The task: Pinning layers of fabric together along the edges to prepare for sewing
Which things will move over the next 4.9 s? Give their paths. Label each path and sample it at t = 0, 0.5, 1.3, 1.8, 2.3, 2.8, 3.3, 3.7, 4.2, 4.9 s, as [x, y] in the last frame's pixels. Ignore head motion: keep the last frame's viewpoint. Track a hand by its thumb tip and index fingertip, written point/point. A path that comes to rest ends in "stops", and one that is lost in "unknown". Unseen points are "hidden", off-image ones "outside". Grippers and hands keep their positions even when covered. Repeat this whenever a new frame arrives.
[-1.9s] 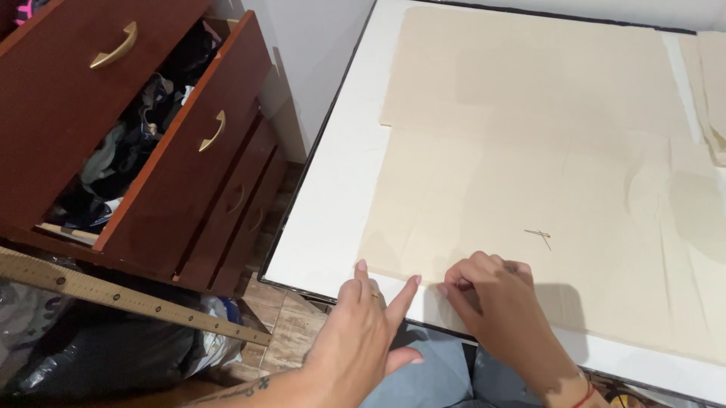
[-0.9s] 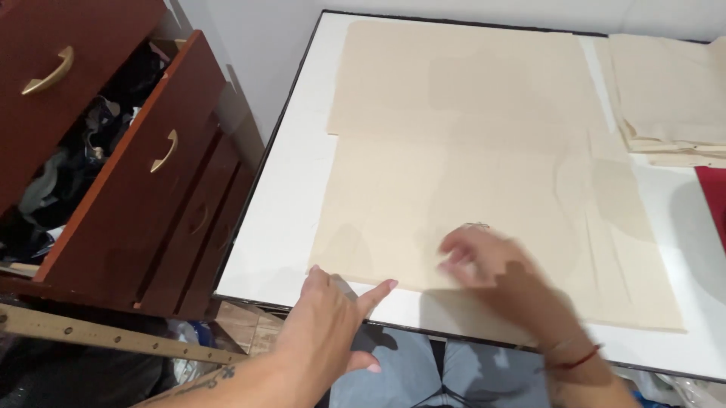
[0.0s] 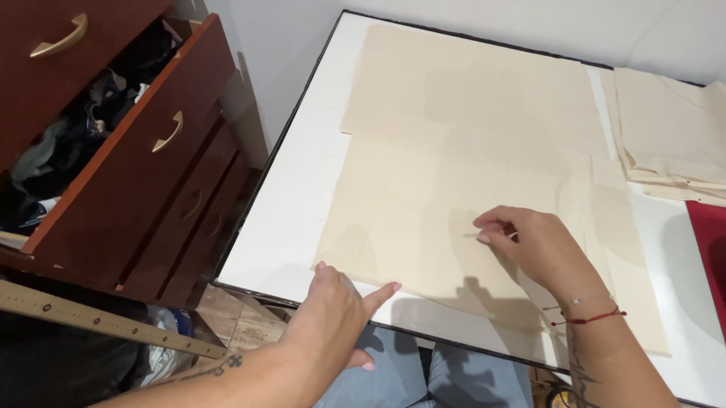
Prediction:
pale-headed sewing pin: [473, 236] [436, 249] [397, 268] [374, 280] [374, 280] [370, 279] [378, 284] [381, 284] [376, 285] [374, 284]
left hand: [367, 369]/[399, 281] [369, 370]/[399, 281] [393, 363]/[393, 271] [381, 358]/[372, 275] [371, 336]/[351, 272] [368, 331]/[350, 274] [379, 343]/[359, 282] [377, 338]/[359, 280] [380, 339]/[361, 280] [391, 337]/[379, 286]
right hand: [484, 235]/[477, 232] [444, 261]/[439, 249] [401, 284]/[398, 283] [399, 285]/[393, 284] [425, 302]/[393, 278] [407, 289]/[390, 278] [415, 300]/[394, 281] [419, 308]/[397, 281] [407, 299]/[392, 281] [396, 287]/[389, 285]

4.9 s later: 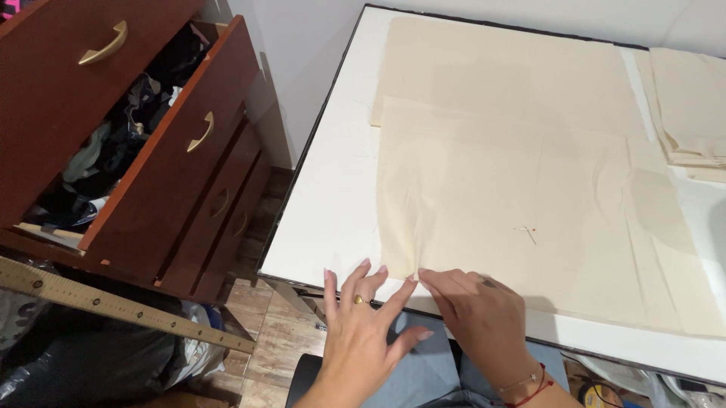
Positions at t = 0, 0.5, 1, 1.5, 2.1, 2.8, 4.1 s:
cream fabric piece: [533, 215] [526, 219] [527, 222] [530, 221] [529, 221] [523, 216] [520, 208]
left hand: [431, 330]/[416, 280] [397, 321]/[379, 273] [400, 316]/[387, 273] [468, 342]/[451, 290] [486, 367]/[467, 293] [501, 372]/[480, 295] [550, 376]/[546, 305]
right hand: [434, 281]/[426, 279] [443, 302]/[423, 283] [481, 296]/[460, 284] [483, 294]/[480, 303] [502, 299]/[507, 310] [514, 307]/[525, 311] [571, 312]/[590, 322]

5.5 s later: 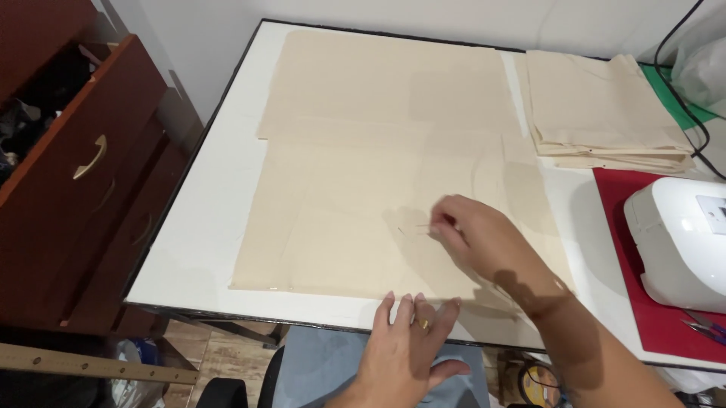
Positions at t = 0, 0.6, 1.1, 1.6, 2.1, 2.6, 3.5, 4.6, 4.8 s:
cream fabric piece: [399, 210] [399, 207] [398, 206] [398, 207] [403, 210] [404, 215] [387, 210] stops
red-headed sewing pin: [423, 227] [451, 295] [442, 295] [430, 295] [430, 294] [428, 298] [404, 294] stops
left hand: [468, 371]/[452, 302] [469, 364]/[439, 297] [442, 359]/[413, 318] [441, 360]/[408, 322] [443, 355]/[409, 330] [436, 359]/[416, 318] [457, 362]/[449, 311] [478, 371]/[464, 304] [483, 381]/[463, 304]
right hand: [434, 224]/[435, 233] [468, 306]/[461, 296] [461, 306]/[452, 297] [469, 304]/[443, 294] [451, 297]/[442, 293] [445, 307]/[443, 288] [468, 316]/[474, 308] [486, 311]/[494, 313] [507, 316]/[508, 314]

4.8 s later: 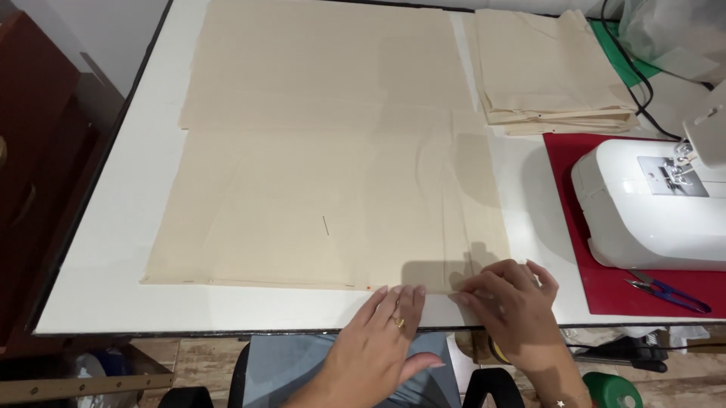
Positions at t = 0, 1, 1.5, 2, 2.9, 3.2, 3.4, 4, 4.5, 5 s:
dark sewing pin: [326, 226] [326, 226] [326, 226] [326, 226] [326, 226] [326, 226] [325, 229] [339, 215] [513, 274] [495, 289]
left hand: [443, 363]/[420, 288] [472, 354]/[453, 288] [482, 358]/[464, 289] [493, 363]/[474, 290] [516, 361]/[501, 288] [518, 352]/[502, 298] [514, 344]/[499, 318] [510, 343]/[496, 296] [508, 357]/[502, 286] [510, 364]/[489, 314]
right hand: [465, 295]/[466, 293] [485, 293]/[495, 291] [501, 293]/[503, 291] [497, 294]/[510, 293] [509, 288]/[525, 280] [433, 245]/[429, 241] [339, 215]/[325, 226] [337, 208]/[349, 213] [535, 278]/[522, 272] [520, 303]/[505, 287]

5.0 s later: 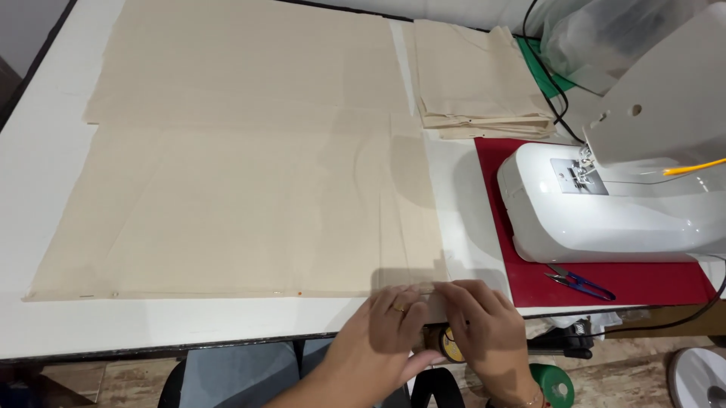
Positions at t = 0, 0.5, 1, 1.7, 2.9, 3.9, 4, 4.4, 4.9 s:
cream fabric piece: [250, 201] [247, 199] [248, 200] [250, 201] [256, 208] [253, 198] [268, 212] [293, 215] [289, 238]
dark sewing pin: [431, 288] [423, 289] [417, 290] [413, 292] [417, 294] hidden hidden hidden hidden
left hand: [443, 362]/[422, 313] [418, 354]/[405, 313] [421, 356]/[405, 314] [416, 355]/[405, 315] [415, 349]/[393, 319] [128, 343]/[134, 276] [172, 361]/[176, 303] [281, 359]/[300, 319] [278, 365]/[279, 334]
right hand: [453, 301]/[439, 285] [442, 298]/[433, 286] [447, 301]/[429, 285] [445, 305]/[424, 285] [437, 303]/[436, 281] [446, 215]/[451, 218] [462, 144]/[469, 144] [422, 145]/[401, 151] [387, 238]/[364, 231]

